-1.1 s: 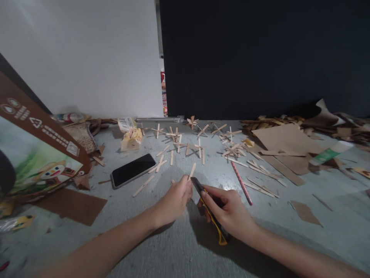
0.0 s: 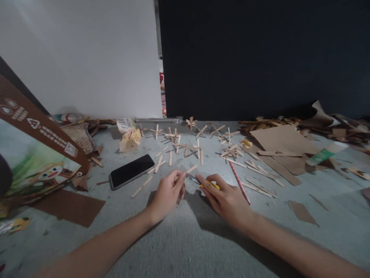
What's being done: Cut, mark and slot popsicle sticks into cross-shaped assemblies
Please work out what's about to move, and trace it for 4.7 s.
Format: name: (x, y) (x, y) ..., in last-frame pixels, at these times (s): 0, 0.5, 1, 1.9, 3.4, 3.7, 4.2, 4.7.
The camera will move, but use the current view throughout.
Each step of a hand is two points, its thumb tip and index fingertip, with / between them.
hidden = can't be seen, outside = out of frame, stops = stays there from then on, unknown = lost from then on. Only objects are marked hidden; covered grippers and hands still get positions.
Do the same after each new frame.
yellow and black utility knife: (210, 185) (209, 187) (202, 191) (209, 188) (202, 189) (202, 189) (209, 190) (208, 190)
wooden popsicle stick: (189, 171) (189, 176) stops
left hand: (188, 174)/(187, 183) (185, 177)/(185, 188) stops
right hand: (204, 189)/(194, 176) (203, 191)/(194, 179) (201, 193)/(194, 184) (211, 198)/(196, 181) (202, 190)/(197, 182) (203, 192)/(196, 181) (208, 195)/(197, 182) (206, 194)/(196, 181)

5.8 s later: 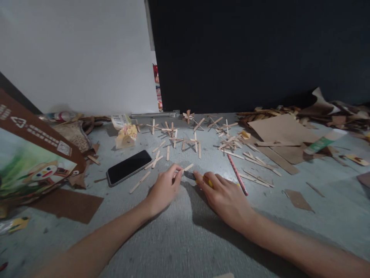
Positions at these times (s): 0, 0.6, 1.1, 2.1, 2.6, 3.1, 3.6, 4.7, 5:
yellow and black utility knife: (206, 182) (202, 176) (209, 171) (205, 180) stops
wooden popsicle stick: (185, 170) (183, 171) (190, 180) (192, 176) stops
left hand: (182, 172)/(183, 176) (181, 170)/(180, 177) (191, 177)/(186, 185) (190, 176)/(192, 186) (192, 179)/(196, 187) (192, 179)/(194, 189) (193, 181)/(193, 192) (194, 181)/(189, 195) (194, 181)/(190, 194)
right hand: (208, 186)/(194, 174) (204, 179)/(195, 167) (198, 174)/(200, 179) (205, 180)/(191, 174) (205, 179)/(190, 172) stops

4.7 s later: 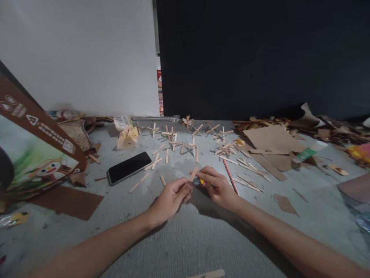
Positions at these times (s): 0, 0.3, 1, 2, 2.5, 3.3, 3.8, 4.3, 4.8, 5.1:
yellow and black utility knife: (201, 182) (201, 182) (200, 179) (199, 179) (207, 179) (204, 187) (203, 189) (202, 204) (207, 212) (208, 194)
wooden popsicle stick: (193, 177) (192, 176) (188, 174) (187, 172) (183, 171) (183, 170) (185, 172) (183, 171) (184, 171) (179, 168)
left hand: (193, 182)/(187, 196) (192, 182)/(187, 195) (191, 179)/(187, 192) (191, 180)/(184, 191) (187, 176)/(184, 176) (187, 178)/(182, 178) (184, 178)/(183, 184) (185, 180)/(181, 184) (186, 179)/(181, 182) (183, 174)/(181, 170)
right hand: (203, 179)/(188, 174) (203, 179)/(187, 174) (203, 178)/(188, 171) (202, 178)/(188, 170) (201, 177)/(195, 174) (197, 184)/(192, 187) (197, 186)/(194, 191) (191, 185)/(193, 201) (192, 186)/(192, 205) (206, 175)/(197, 179)

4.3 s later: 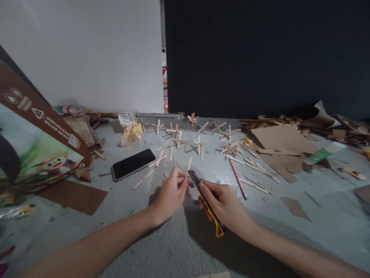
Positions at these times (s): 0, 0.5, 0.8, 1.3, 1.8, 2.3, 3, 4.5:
yellow and black utility knife: (208, 203) (213, 212) (214, 193) (206, 178) (213, 177) (217, 179) (214, 182) (208, 183)
wooden popsicle stick: (188, 169) (189, 168) (184, 165) (184, 164) (188, 167) (195, 183) (189, 178) (199, 176)
left hand: (189, 178)/(185, 181) (191, 177)/(186, 180) (188, 171)/(185, 167) (186, 169)/(185, 169) (188, 172)/(188, 173) (195, 180)/(189, 192) (202, 182)/(203, 184) (198, 181)/(197, 192)
right hand: (196, 184)/(198, 200) (198, 184)/(198, 204) (212, 174)/(202, 177) (206, 179)/(196, 169) (213, 180)/(203, 173) (201, 180)/(201, 180) (202, 180)/(200, 188) (208, 179)/(194, 177)

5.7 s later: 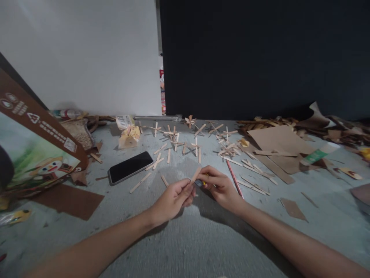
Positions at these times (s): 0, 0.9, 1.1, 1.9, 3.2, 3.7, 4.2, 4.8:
left hand: (195, 184)/(191, 197) (197, 184)/(191, 199) (199, 186)/(192, 199) (196, 185)/(194, 198) (196, 188)/(194, 201) (200, 191)/(193, 204) stops
right hand: (203, 180)/(191, 182) (202, 182)/(191, 183) (203, 182)/(190, 184) (202, 182)/(191, 186) (202, 183)/(191, 187) (203, 183)/(191, 185) (203, 184)/(191, 185) (203, 188)/(190, 183)

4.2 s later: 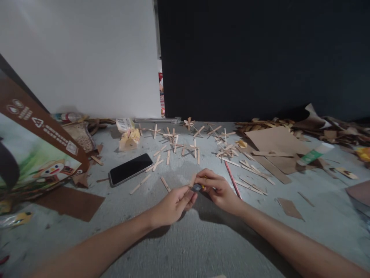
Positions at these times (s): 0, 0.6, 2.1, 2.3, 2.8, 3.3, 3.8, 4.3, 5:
left hand: (197, 190)/(192, 203) (197, 191)/(193, 203) (197, 196)/(193, 213) stops
right hand: (201, 185)/(190, 186) (201, 189)/(189, 185) (204, 196)/(190, 191) stops

